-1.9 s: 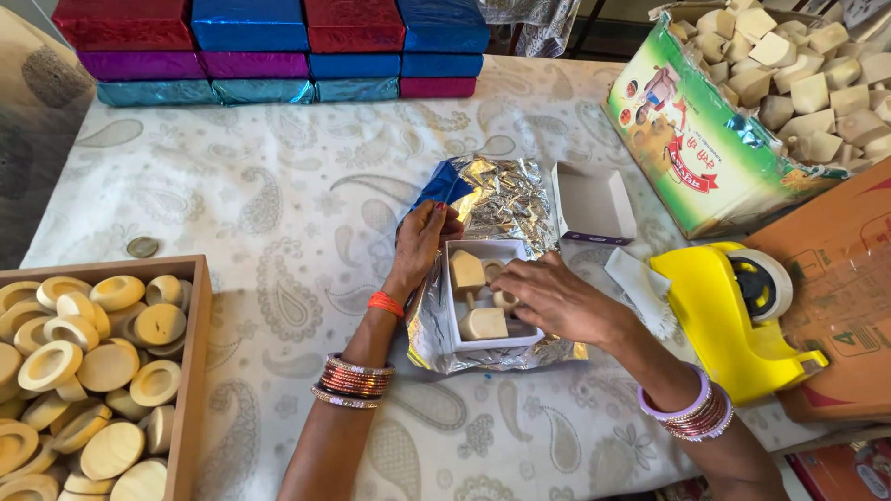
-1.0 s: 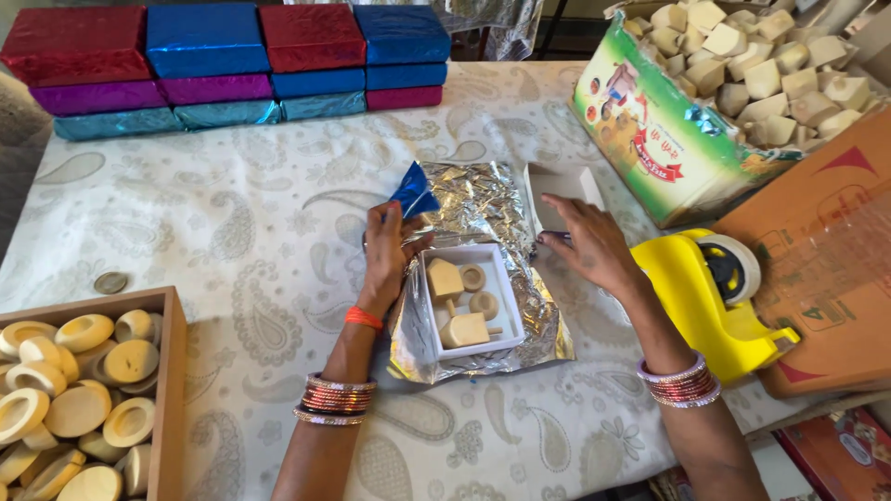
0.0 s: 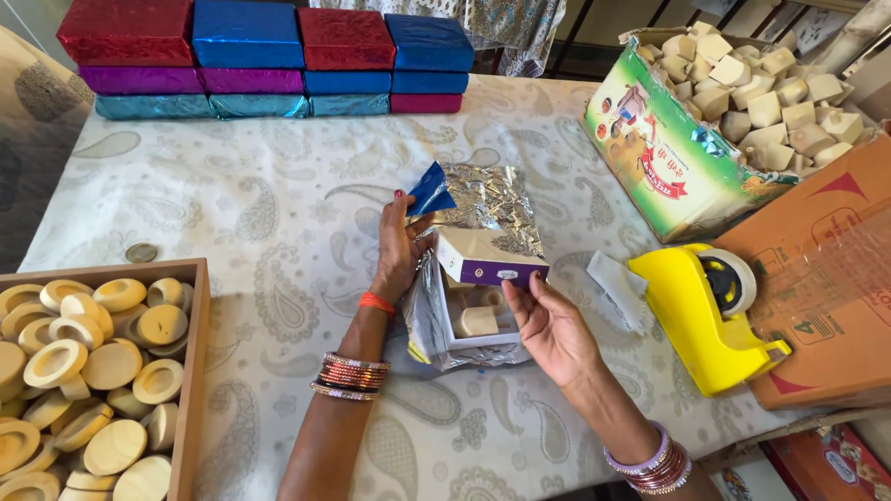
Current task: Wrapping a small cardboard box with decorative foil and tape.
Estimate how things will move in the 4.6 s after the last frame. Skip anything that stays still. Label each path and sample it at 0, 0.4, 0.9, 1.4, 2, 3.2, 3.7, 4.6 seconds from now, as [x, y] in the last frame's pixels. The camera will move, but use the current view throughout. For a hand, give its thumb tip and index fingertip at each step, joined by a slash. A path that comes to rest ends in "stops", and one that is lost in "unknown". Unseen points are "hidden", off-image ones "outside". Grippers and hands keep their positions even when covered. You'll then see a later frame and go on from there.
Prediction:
white and purple patterned box lid: [490, 256] [490, 277] [487, 288] [486, 290] [485, 290] [482, 282] [481, 285] [477, 288]
left hand: [398, 196]/[414, 198] [422, 195]/[425, 198] [460, 237]/[435, 198] [461, 239]/[439, 201] [460, 240]/[441, 202] [459, 241]/[443, 207] [459, 243]/[445, 206] [446, 223]/[436, 200]
right hand: [543, 281]/[536, 279] [540, 306]/[532, 306] [544, 377]/[527, 365] [517, 350]/[503, 320] [506, 348]/[492, 324] [455, 346]/[439, 327] [459, 354]/[433, 339] [488, 321]/[472, 273]

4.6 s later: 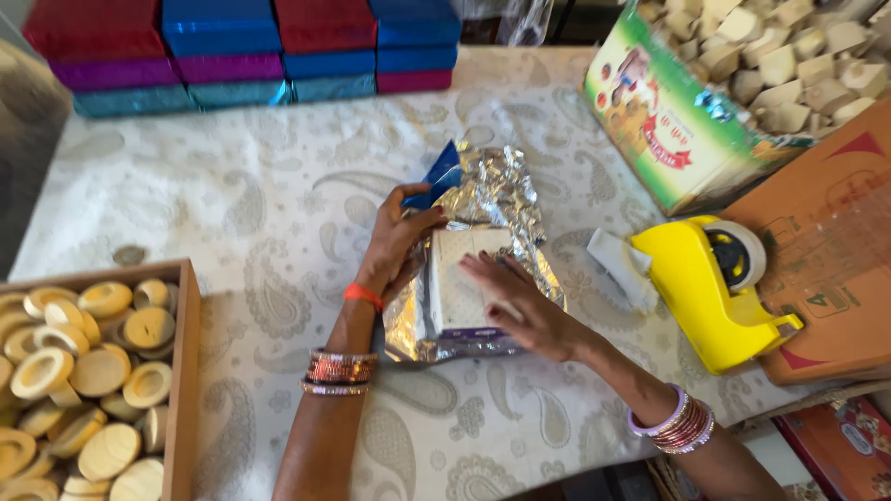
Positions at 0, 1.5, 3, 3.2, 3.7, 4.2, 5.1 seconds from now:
small white cardboard box base: hidden [488, 310] [526, 268] stops
white and purple patterned box lid: [471, 281] [473, 293] [531, 259] stops
blue and silver foil sheet: [476, 248] [459, 243] [546, 59] [575, 90] [561, 149] [496, 255] [692, 368]
left hand: [438, 212]/[428, 187] [386, 204]/[382, 188] [613, 83]/[692, 53] [610, 111]/[724, 103] [569, 223]/[641, 249] [574, 342]/[640, 334] [462, 258]/[447, 214]
right hand: [483, 315]/[466, 265] [494, 286]/[494, 235] [552, 92]/[559, 33] [573, 58]/[579, 12] [666, 56]/[652, 48] [592, 235]/[599, 199] [647, 273]/[661, 238]

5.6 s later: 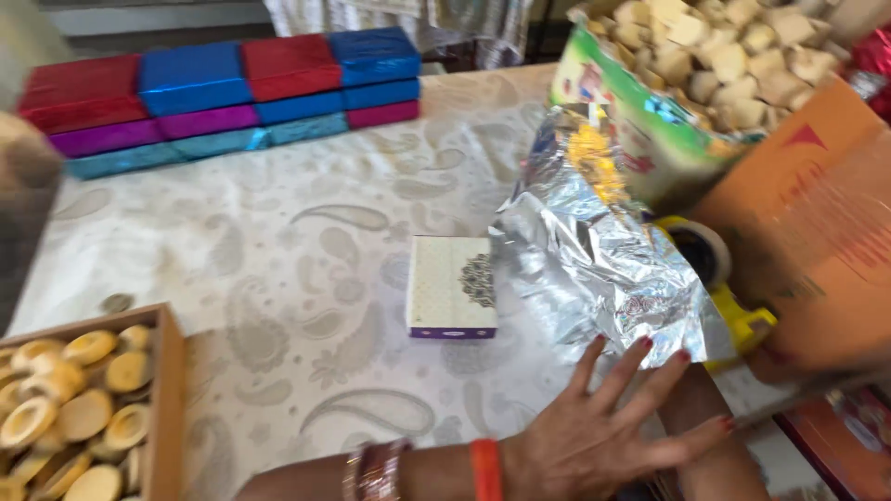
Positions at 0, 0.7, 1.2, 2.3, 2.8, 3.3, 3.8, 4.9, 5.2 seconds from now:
blue and silver foil sheet: [606, 257] [605, 227] [565, 250] [456, 291] [463, 312] [451, 306] [446, 299] [449, 286] [451, 287]
left hand: [663, 461]/[723, 422] [597, 359]/[639, 326] [474, 287]/[493, 282] [353, 256]/[361, 239] [369, 253]/[365, 232] [378, 264]/[362, 220] [389, 272]/[403, 248] [418, 284]/[404, 251] [419, 283]/[409, 299]
right hand: [679, 297]/[650, 273] [686, 245]/[672, 224] [602, 188]/[607, 170] [551, 322]/[545, 262] [563, 327]/[574, 271] [444, 276]/[429, 240] [459, 255]/[449, 217] [492, 278]/[495, 251] [500, 273]/[484, 274]

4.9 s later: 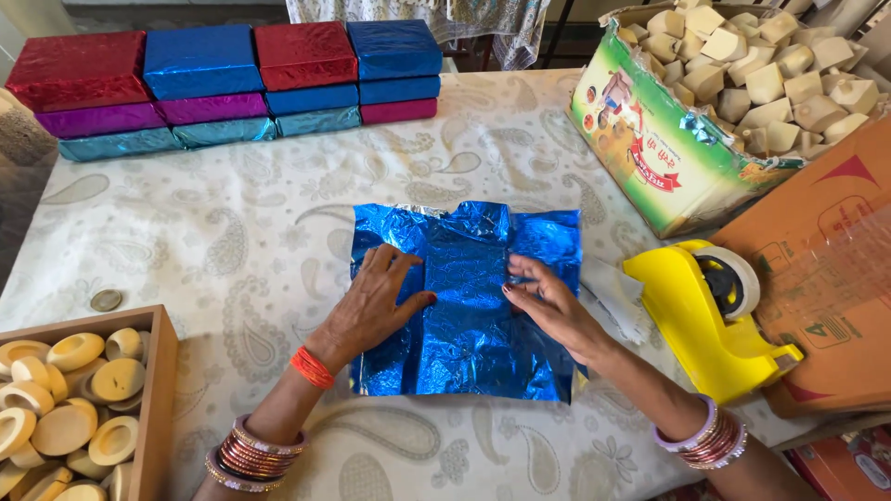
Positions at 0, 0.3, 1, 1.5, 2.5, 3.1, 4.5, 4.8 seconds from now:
small white cardboard box base: hidden hidden hidden hidden hidden [446, 308] [461, 275] [461, 275]
blue and silver foil sheet: [465, 301] [466, 301] [467, 294] [469, 265] [462, 345] [449, 302] [462, 316] [467, 316]
left hand: [432, 298]/[417, 261] [432, 296]/[420, 311] [431, 319]/[424, 279] [428, 305]/[426, 264] [427, 362]/[456, 349] [458, 373]/[464, 327] [381, 429]/[397, 401] [374, 430]/[405, 378]
right hand: [511, 293]/[513, 263] [520, 287]/[501, 287] [509, 315]/[502, 274] [511, 300]/[508, 259] [472, 310]/[452, 284] [535, 239]/[507, 245] [605, 359]/[576, 341] [584, 382]/[576, 320]

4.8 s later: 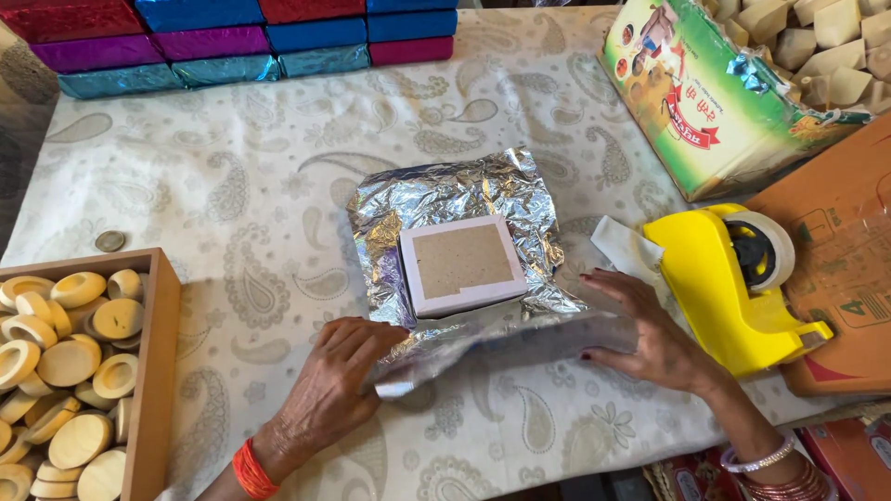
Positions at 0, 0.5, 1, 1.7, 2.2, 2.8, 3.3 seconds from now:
blue and silver foil sheet: [471, 274] [461, 249] [463, 248] [480, 253] [476, 254] [464, 262] [475, 256]
left hand: [368, 383]/[401, 333] [379, 264]/[371, 283] [456, 316]/[464, 293] [444, 266]/[420, 222] [428, 249]/[414, 243] [427, 250]/[409, 245] [433, 254]/[410, 251]
right hand: [591, 349]/[588, 285] [555, 252]/[550, 250] [546, 251]/[538, 248] [563, 240]/[555, 239] [556, 300]/[557, 245] [556, 210]/[556, 166] [469, 195]/[465, 187]

